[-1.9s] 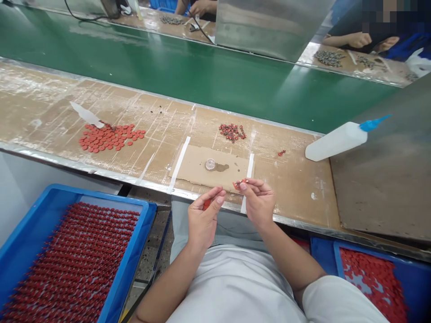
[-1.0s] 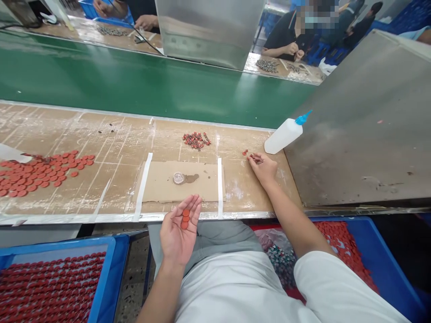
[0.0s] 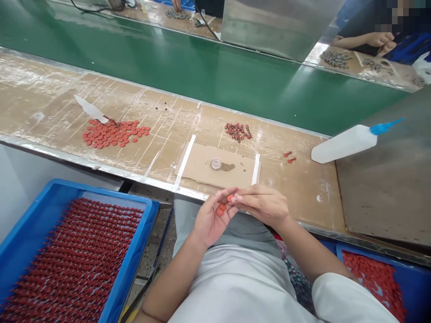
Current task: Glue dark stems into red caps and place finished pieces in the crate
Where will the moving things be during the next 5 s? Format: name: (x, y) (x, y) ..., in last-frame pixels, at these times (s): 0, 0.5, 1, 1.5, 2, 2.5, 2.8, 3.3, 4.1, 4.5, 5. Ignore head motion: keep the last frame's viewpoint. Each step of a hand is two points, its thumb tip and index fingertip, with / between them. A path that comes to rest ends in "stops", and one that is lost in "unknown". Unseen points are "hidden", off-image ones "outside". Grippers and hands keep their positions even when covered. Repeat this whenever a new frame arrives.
round red cap: (230, 197) (229, 198) (220, 188) (212, 190) (209, 189) (207, 192) (206, 191) (206, 191) (204, 191) stops
small dark stem: hidden hidden hidden (255, 134) (253, 134) (256, 136) (251, 146) (243, 156) (228, 155) (223, 159) (221, 161)
left hand: (221, 192)/(234, 188) (226, 198)/(230, 191) (219, 193)/(219, 186) (209, 192)/(210, 186) (206, 192)/(207, 187) (204, 194)/(205, 188) (203, 194)/(204, 188) (204, 195)/(205, 188) (203, 196)/(202, 188) stops
right hand: (238, 207)/(236, 201) (238, 206)/(236, 203) (229, 201)/(223, 193) (254, 134)/(252, 133) (253, 135)/(252, 136) (257, 138)/(255, 137) (253, 148)/(249, 148) (238, 160)/(237, 159) (226, 157)/(226, 153) (221, 161)/(219, 157) (219, 164)/(216, 161)

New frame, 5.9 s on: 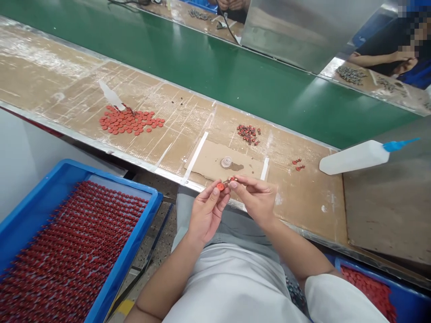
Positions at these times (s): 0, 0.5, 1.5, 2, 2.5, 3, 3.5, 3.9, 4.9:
round red cap: (220, 187) (219, 188) (217, 190) (218, 189) (223, 190) (228, 190) (234, 192) (235, 191) (238, 195)
small dark stem: (232, 179) (226, 185) (223, 187) (223, 187) (228, 188) (234, 188) (241, 190) (243, 187) (245, 190)
left hand: (218, 189)/(219, 181) (217, 190)/(217, 183) (215, 190)/(216, 183) (215, 192)/(216, 185) (220, 193)/(221, 186) (225, 195)/(222, 190) (233, 196)/(228, 193) stops
right hand: (232, 186)/(236, 177) (228, 193)/(231, 184) (225, 194)/(226, 189) (224, 194)/(225, 188) (229, 194)/(229, 189) (230, 192)/(231, 188) (235, 194)/(238, 188) (235, 194)/(240, 186) (237, 195)/(239, 190)

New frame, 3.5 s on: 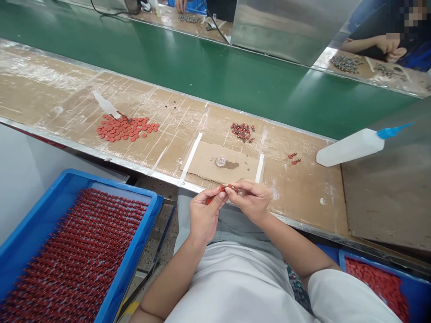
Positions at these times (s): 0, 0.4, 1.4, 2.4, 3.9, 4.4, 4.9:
round red cap: (222, 189) (223, 189) (226, 193) (300, 168) (296, 167) stops
round red cap: hidden hidden hidden (223, 202) (236, 194) (223, 190) (214, 189)
round red cap: (209, 201) hidden hidden (220, 207) (224, 203) (223, 198) hidden
small dark stem: (229, 187) (230, 184) (231, 188) (308, 169) (301, 165) stops
left hand: (224, 194)/(221, 191) (224, 194)/(220, 189) (224, 195)/(223, 191) (220, 190)/(230, 188) (227, 190)/(234, 185) (221, 190)/(221, 184) (213, 192)/(212, 185)
right hand: (227, 191)/(230, 186) (228, 192)/(232, 184) (230, 193)/(232, 188) (303, 168)/(307, 165) (241, 196)/(241, 188) (239, 186)/(240, 181) (251, 143)/(249, 139)

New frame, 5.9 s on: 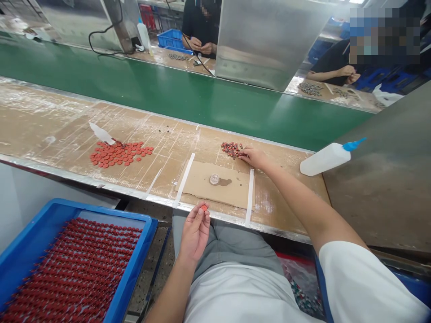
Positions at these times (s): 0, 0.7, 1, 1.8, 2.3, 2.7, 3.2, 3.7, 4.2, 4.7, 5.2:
small dark stem: (242, 154) (244, 154) (232, 166) (221, 175) (219, 175) (225, 168) (221, 186) (213, 200) (212, 201) stops
right hand: (240, 157)/(237, 155) (239, 159)/(239, 157) (229, 167)/(229, 164) (218, 177)/(217, 173) (217, 178)/(215, 175) (225, 169)/(226, 164) (222, 191)/(224, 185) (216, 208)/(216, 200) (214, 209)/(214, 201) (213, 210)/(212, 202) (210, 211)/(209, 203)

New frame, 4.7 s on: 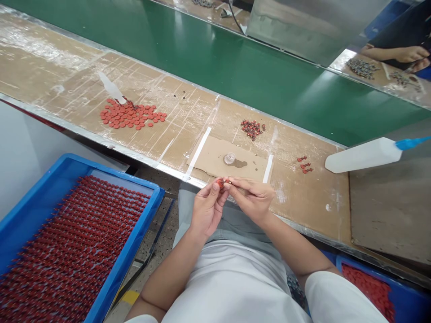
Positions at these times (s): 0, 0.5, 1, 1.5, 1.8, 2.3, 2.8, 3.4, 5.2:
round red cap: (220, 183) (220, 182) (227, 183) (229, 183) (231, 182) (235, 183) (237, 183) (240, 190) (311, 175)
small dark stem: (227, 181) (225, 182) (233, 181) (235, 182) (238, 180) (242, 181) (245, 179) (247, 185) (319, 177)
left hand: (217, 184)/(220, 180) (217, 186)/(219, 181) (222, 186)/(224, 181) (224, 186)/(225, 186) (230, 189)/(228, 182) (233, 189)/(230, 183) (234, 190)/(231, 182) (233, 191)/(231, 186) (230, 182)/(243, 180)
right hand: (228, 189)/(230, 181) (226, 190)/(226, 182) (232, 189)/(232, 183) (233, 189)/(233, 183) (235, 187)/(236, 181) (237, 187)/(241, 181) (238, 187)/(244, 177) (240, 190)/(245, 177) (314, 177)/(319, 173)

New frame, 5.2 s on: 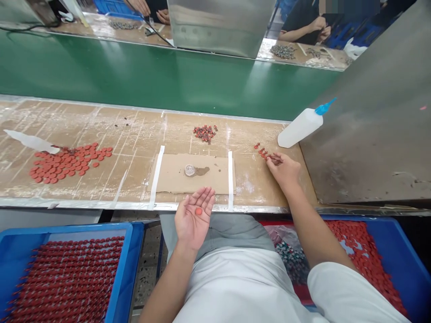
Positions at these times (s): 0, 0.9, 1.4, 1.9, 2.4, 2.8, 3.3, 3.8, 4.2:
round red cap: (199, 211) (198, 207) (198, 209) (193, 208) (173, 205) (169, 208) (171, 208) stops
small dark stem: (273, 158) (263, 157) stops
small dark stem: hidden hidden hidden hidden (214, 129) (216, 126) (219, 124) (205, 151) (194, 160)
left hand: (190, 196)/(203, 189) (183, 200)/(195, 190) (194, 211)/(197, 204) (193, 212)/(191, 203) (171, 208)/(170, 203) (167, 212)/(166, 205) (170, 212)/(168, 205) stops
right hand: (270, 159)/(273, 154) (203, 211)/(202, 200) (201, 208)/(201, 191) (194, 209)/(200, 199) (216, 130)/(218, 124) (216, 130)/(217, 129) (220, 129)/(219, 127) (202, 153)/(203, 149) (191, 163)/(190, 159)

